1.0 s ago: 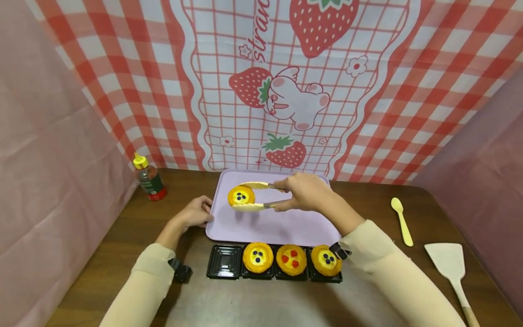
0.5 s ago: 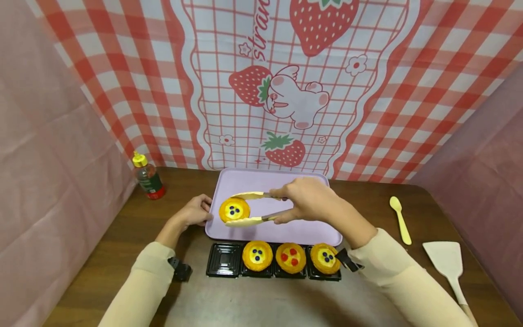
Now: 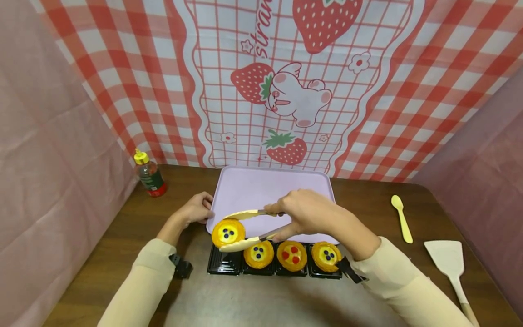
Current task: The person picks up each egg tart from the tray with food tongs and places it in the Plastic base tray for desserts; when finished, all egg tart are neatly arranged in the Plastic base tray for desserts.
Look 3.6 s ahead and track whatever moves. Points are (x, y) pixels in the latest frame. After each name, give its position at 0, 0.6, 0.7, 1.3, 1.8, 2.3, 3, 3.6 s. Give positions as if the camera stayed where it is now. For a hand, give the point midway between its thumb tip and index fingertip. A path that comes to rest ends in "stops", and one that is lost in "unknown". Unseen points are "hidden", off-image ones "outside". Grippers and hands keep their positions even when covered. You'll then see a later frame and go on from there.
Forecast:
yellow-tipped food tongs: (260, 226) (253, 239) (251, 240) (253, 242) (253, 244) (258, 240) (320, 214) (363, 215)
egg tart with blueberries: (228, 234) (222, 250) (222, 252) (226, 252) stops
right hand: (265, 226) (258, 239) (257, 241) (258, 243) (258, 244) (263, 239) (326, 219) (362, 219)

